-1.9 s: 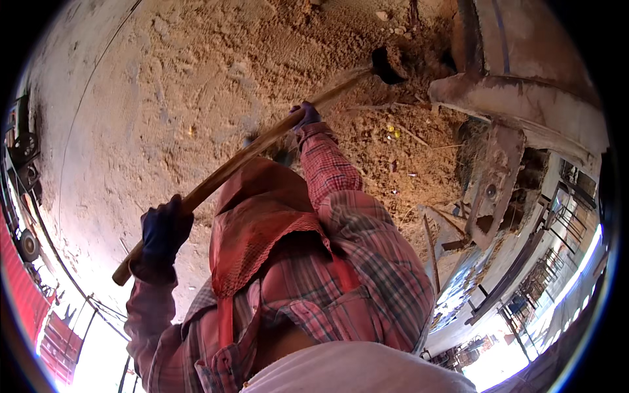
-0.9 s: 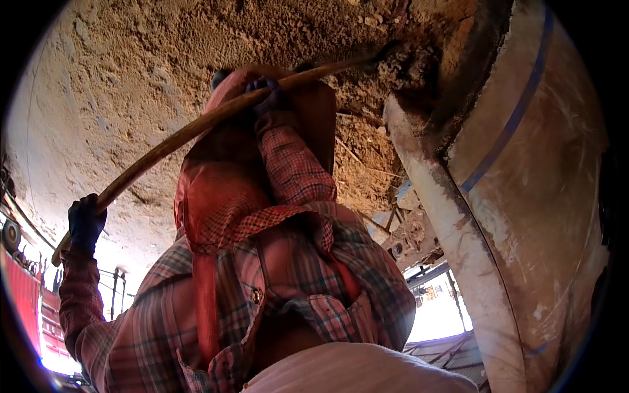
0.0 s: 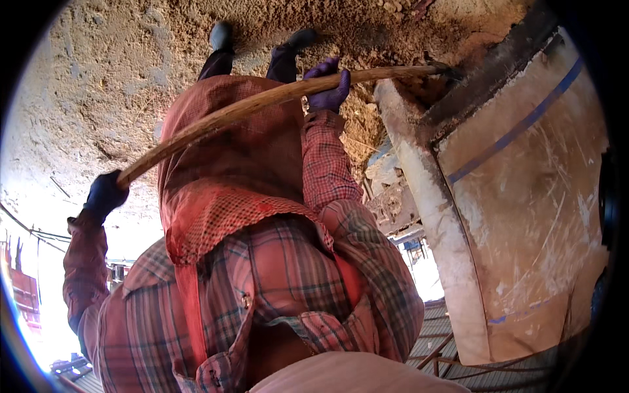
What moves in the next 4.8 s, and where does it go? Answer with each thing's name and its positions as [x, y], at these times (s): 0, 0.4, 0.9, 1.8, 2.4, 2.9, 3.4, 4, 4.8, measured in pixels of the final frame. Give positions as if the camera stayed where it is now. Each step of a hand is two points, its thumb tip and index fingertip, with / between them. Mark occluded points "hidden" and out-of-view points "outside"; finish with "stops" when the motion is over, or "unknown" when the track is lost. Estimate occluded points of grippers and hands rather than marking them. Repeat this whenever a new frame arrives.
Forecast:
long wooden-handled hoe: [267, 98] [265, 70] [295, 76] [274, 117] [245, 120] [284, 117] [231, 144] [200, 169] [111, 205]
left hand: [123, 185]/[122, 179] [84, 181]/[82, 153] [173, 118]/[175, 97] [147, 194]/[143, 192] [139, 253]/[137, 254] [183, 224]/[178, 228] [154, 274]/[149, 272] [146, 280]/[142, 277] [131, 331]/[121, 329]
right hand: [343, 65]/[334, 57] [309, 44]/[306, 47] [351, 58]/[351, 62] [304, 89]/[302, 91] [248, 100]/[248, 103] [335, 66]/[335, 70] [248, 100]/[251, 104] [234, 88]/[235, 95] [101, 192]/[103, 191]

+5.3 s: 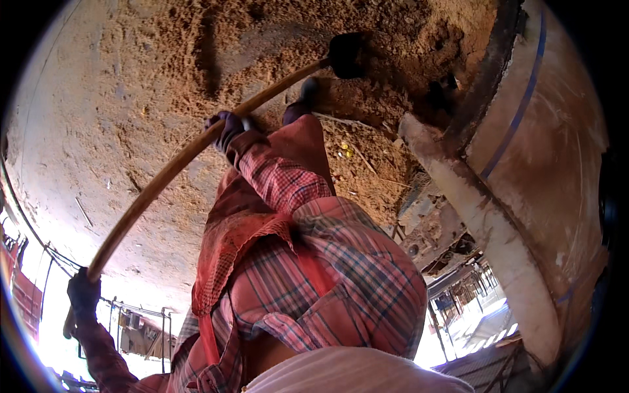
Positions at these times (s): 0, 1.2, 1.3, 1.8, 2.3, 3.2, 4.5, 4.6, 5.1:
long wooden-handled hoe: [201, 142] [268, 85] [239, 89] [289, 50] [299, 65] [341, 61] [266, 41] [311, 29] [346, 48]
left hand: [92, 280]/[87, 277] [106, 149]/[110, 132] [75, 165]/[78, 147] [89, 79]/[98, 62] [122, 99]/[130, 83] [227, 38]/[233, 34] [108, 103]/[114, 92] [158, 69]/[166, 57] [183, 103]/[195, 76]
right hand: [221, 112]/[219, 117] [312, 66]/[307, 71] [271, 68]/[266, 73] [329, 46]/[322, 50] [338, 60]/[334, 60] [396, 71]/[397, 73] [296, 27]/[293, 30] [353, 23]/[351, 26] [401, 45]/[385, 44]

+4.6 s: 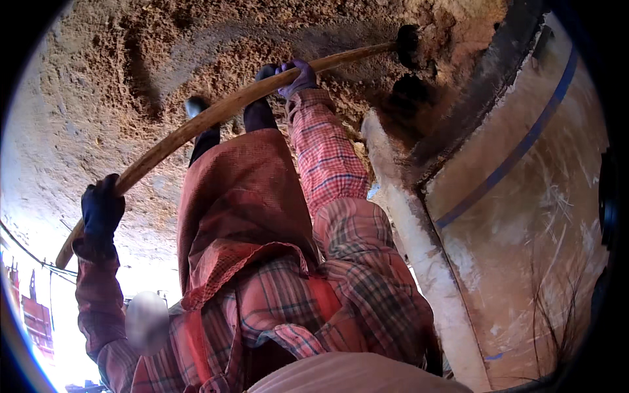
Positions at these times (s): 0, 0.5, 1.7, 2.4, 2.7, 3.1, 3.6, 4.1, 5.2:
long wooden-handled hoe: [236, 101] [276, 129] [260, 177] [299, 183] [292, 182] [292, 189] [243, 220] [160, 265] [136, 203]
left hand: [112, 201]/[111, 186] [151, 231]/[147, 203] [170, 254]/[166, 244] [203, 263]/[192, 238] [168, 286]/[162, 266] [207, 274]/[201, 258] [163, 317]/[157, 306] [122, 352]/[114, 346] [110, 342]/[106, 342]
right hand: [285, 61]/[283, 67] [341, 89]/[322, 92] [307, 130]/[305, 132] [361, 123]/[354, 124] [333, 140]/[322, 139] [344, 120]/[338, 125] [269, 165]/[266, 171] [199, 165]/[185, 177] [130, 176]/[130, 178]

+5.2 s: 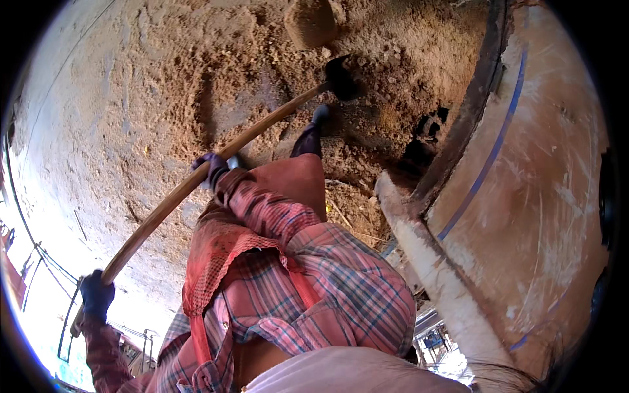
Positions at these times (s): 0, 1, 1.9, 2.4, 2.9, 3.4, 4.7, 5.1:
long wooden-handled hoe: [206, 169] [292, 112] [309, 62] [293, 126] [237, 151] [324, 105] [304, 161] [339, 158]
left hand: [107, 281]/[102, 278] [154, 167]/[154, 148] [143, 72]/[153, 59] [143, 162]/[152, 138] [81, 221]/[82, 201] [172, 113]/[189, 88] [186, 202]/[192, 189] [272, 176]/[274, 169]
right hand: [205, 152]/[205, 154] [357, 89]/[354, 93] [341, 63]/[336, 64] [345, 110]/[342, 112] [262, 132]/[258, 134] [376, 104]/[366, 99] [321, 147]/[319, 151] [376, 139]/[375, 142]

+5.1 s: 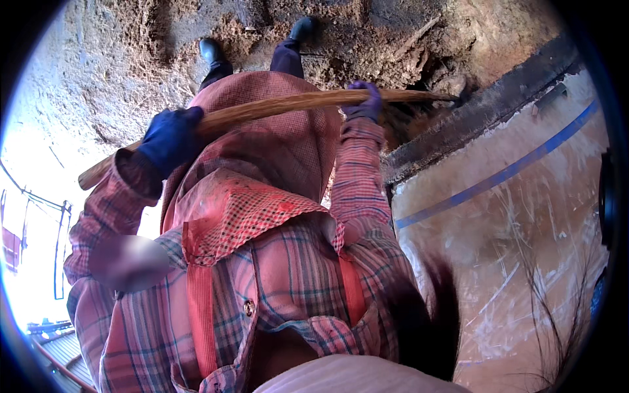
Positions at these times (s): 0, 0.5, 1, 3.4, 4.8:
long wooden-handled hoe: [293, 102] [314, 76] [281, 136] [228, 13] [286, 117]
left hand: [188, 132]/[193, 120] [247, 91]/[251, 82] [184, 201]/[178, 185] unknown
right hand: [364, 79]/[361, 83] [404, 75]/[398, 73] [346, 94]/[341, 96] outside [338, 72]/[331, 75]

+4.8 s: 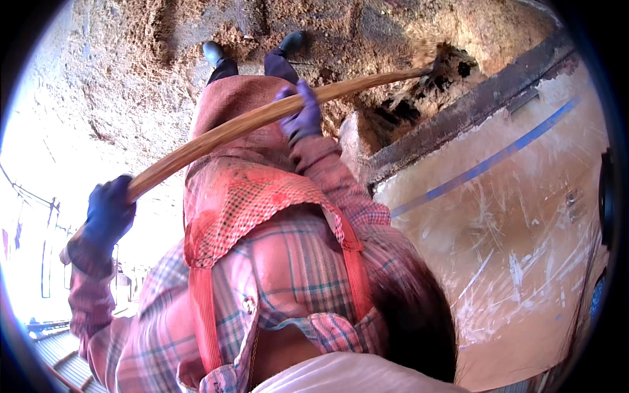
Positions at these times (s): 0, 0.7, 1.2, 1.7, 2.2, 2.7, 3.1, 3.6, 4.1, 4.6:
long wooden-handled hoe: [260, 116] [235, 113] [140, 142] [267, 116] [183, 158] [225, 141] [112, 191] [92, 188] [79, 197] [64, 239]
left hand: [127, 199]/[130, 183] [99, 186]/[101, 165] [55, 242]/[47, 232] [182, 172]/[179, 163] [63, 315]/[59, 308] [136, 236]/[131, 225] [75, 291]/[70, 285] [62, 278]/[59, 274] [67, 264]/[60, 258] [62, 321]/[61, 326]
right hand: [313, 80]/[307, 83] [324, 72]/[321, 78] [196, 79]/[191, 85] [359, 82]/[353, 83] [259, 77]/[246, 83] [321, 71]/[308, 73] [148, 109]/[143, 114] [123, 105]/[121, 110] [103, 129]/[105, 136] [97, 130]/[95, 130]

